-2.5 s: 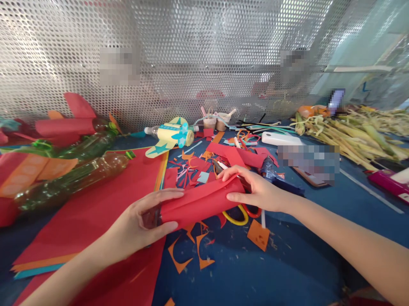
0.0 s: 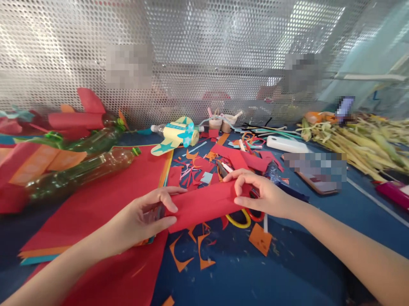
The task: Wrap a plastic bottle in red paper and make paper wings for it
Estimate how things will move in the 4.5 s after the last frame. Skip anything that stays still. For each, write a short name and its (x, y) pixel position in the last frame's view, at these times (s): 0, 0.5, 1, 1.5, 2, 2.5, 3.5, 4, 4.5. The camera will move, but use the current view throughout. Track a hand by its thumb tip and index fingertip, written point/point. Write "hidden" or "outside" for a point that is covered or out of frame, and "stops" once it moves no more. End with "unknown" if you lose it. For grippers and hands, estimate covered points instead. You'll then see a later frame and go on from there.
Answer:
plastic bottle wrapped in red paper: (201, 205) (204, 205) (201, 214) (206, 204) (205, 167) (218, 187) (215, 192) (213, 204) (216, 217)
left hand: (174, 216)/(172, 217) (174, 215)/(170, 218) (180, 229)/(176, 225) (177, 225)/(178, 194) (166, 169)/(167, 151) (208, 136)/(218, 153) (208, 138)/(209, 147) (225, 183)/(214, 144) (209, 215)/(209, 158)
right hand: (233, 199)/(240, 199) (236, 193)/(234, 185) (209, 219)/(218, 194) (237, 214)/(224, 181) (240, 174)/(233, 170) (238, 186)/(219, 192) (227, 212)/(209, 198) (220, 264)/(208, 198) (221, 279)/(206, 200)

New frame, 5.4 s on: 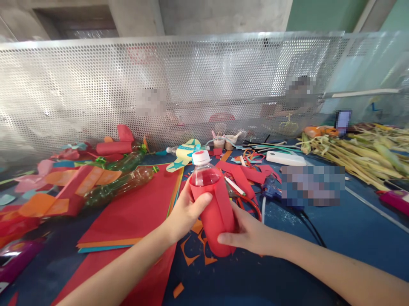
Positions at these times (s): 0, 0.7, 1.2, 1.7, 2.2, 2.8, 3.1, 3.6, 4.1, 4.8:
plastic bottle wrapped in red paper: (213, 208) (213, 203) (215, 202) (209, 202) (206, 199) (187, 190) (165, 193) (176, 193) (168, 190) (168, 190)
scissors with yellow and red handles: (243, 202) (243, 202) (243, 202) (243, 202) (243, 202) (243, 202) (243, 202) (234, 209) (245, 181) (237, 168)
left hand: (211, 191)/(209, 175) (211, 182)/(216, 184) (207, 183)/(219, 182) (207, 181)/(209, 181) (195, 171)/(209, 179) (189, 167)/(192, 174) (181, 171)/(172, 169) (178, 170)/(169, 163) (208, 215)/(211, 203) (183, 202)/(190, 196)
right hand: (218, 239)/(208, 198) (223, 222)/(209, 204) (222, 222)/(211, 206) (225, 221)/(208, 206) (220, 215)/(211, 210) (221, 212)/(213, 204) (222, 225)/(224, 226) (238, 214)/(235, 207) (245, 182)/(242, 179) (236, 167)/(235, 162)

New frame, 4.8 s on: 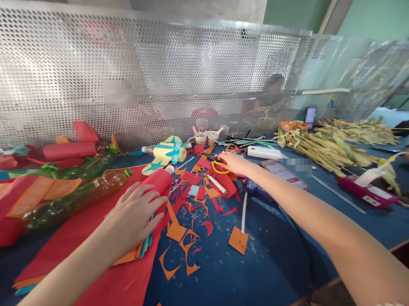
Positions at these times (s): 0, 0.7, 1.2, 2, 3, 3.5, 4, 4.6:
white pen-shaped tool with red markings: (217, 184) (230, 159) (233, 174) (241, 155) (233, 157) stops
red paper offcut strip: (224, 181) (224, 181) (224, 181) (222, 180) (207, 198) (174, 166) (186, 176) (204, 153)
left hand: (160, 210)/(169, 201) (191, 194)/(195, 191) (213, 178)/(216, 179) (217, 174)/(218, 177) (190, 200)/(189, 200) (181, 191)/(182, 188) (194, 191)/(190, 199) (196, 154)/(207, 147)
right hand: (218, 166)/(217, 160) (230, 161)/(230, 166) (234, 179)/(237, 183) (237, 157)/(237, 153) (221, 187)/(224, 189) (231, 178)/(233, 173) (233, 167)/(231, 166) (244, 143)/(240, 143)

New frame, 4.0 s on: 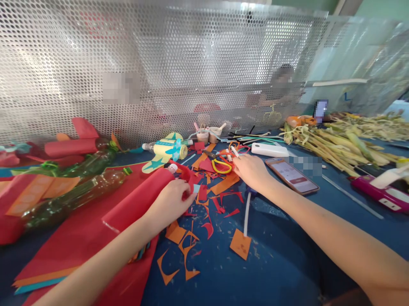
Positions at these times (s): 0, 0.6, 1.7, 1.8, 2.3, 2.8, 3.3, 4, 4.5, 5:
long wide red paper strip: hidden (234, 147) (196, 214) (197, 224) (210, 245) (209, 248) (214, 249) (217, 260) (218, 255) (218, 255)
red paper offcut strip: (186, 175) (205, 151) (213, 155) stops
thin curved orange paper scrap: hidden (233, 129) (238, 203) (232, 201) hidden hidden hidden hidden hidden hidden
left hand: (194, 191)/(190, 200) (197, 152)/(208, 145) (204, 182)/(209, 198) (204, 203)/(203, 203) (210, 238)/(188, 197) (208, 241)/(193, 200) (194, 221)/(200, 208) (196, 226)/(191, 209) (201, 248)/(215, 236) (204, 258)/(213, 237)
right hand: (235, 166)/(234, 165) (248, 141)/(243, 140) (220, 173)/(212, 175) (219, 175)/(212, 176) (226, 181)/(223, 171) (206, 214)/(208, 211) (203, 223)/(198, 218) (212, 214)/(214, 208) (233, 175)/(234, 178) (234, 161)/(234, 158)

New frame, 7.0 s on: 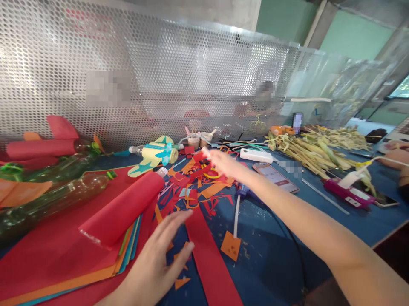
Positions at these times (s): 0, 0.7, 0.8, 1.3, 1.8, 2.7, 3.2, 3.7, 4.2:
white marker pen: (207, 154) (202, 216) (204, 222) (206, 224) (207, 224) (209, 210) (207, 211) (206, 213) (206, 214)
long wide red paper strip: (210, 259) (210, 259) (210, 259) (210, 259) (210, 259) (225, 272) (220, 273) stops
left hand: (186, 240)/(191, 212) (186, 230)/(191, 221) (187, 233)/(193, 229) (192, 236)/(189, 247) (193, 237)/(191, 245) (192, 261)/(207, 247) (193, 263)/(208, 244) stops
right hand: (206, 156)/(205, 162) (195, 219)/(194, 218) (194, 226)/(192, 222) (197, 221)/(203, 229) (195, 223)/(204, 230) (197, 212)/(204, 211) (196, 210)/(204, 212) (194, 214)/(204, 215) (193, 217)/(203, 217)

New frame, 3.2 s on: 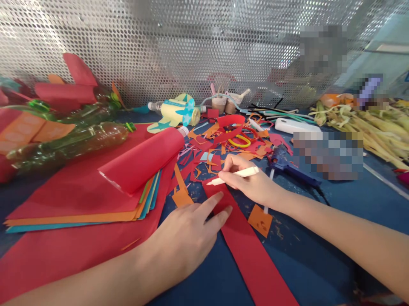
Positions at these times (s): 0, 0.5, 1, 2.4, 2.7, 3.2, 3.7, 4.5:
white marker pen: (234, 176) (233, 178) (231, 180) (245, 173) (246, 173) (238, 178) (234, 181) (247, 168)
right hand: (220, 174)/(230, 177) (217, 178)/(229, 180) (216, 180)/(228, 182) (230, 171)/(242, 176) (231, 173)/(243, 177) (222, 176)/(234, 180) (218, 181)/(229, 184) (233, 167)/(245, 172)

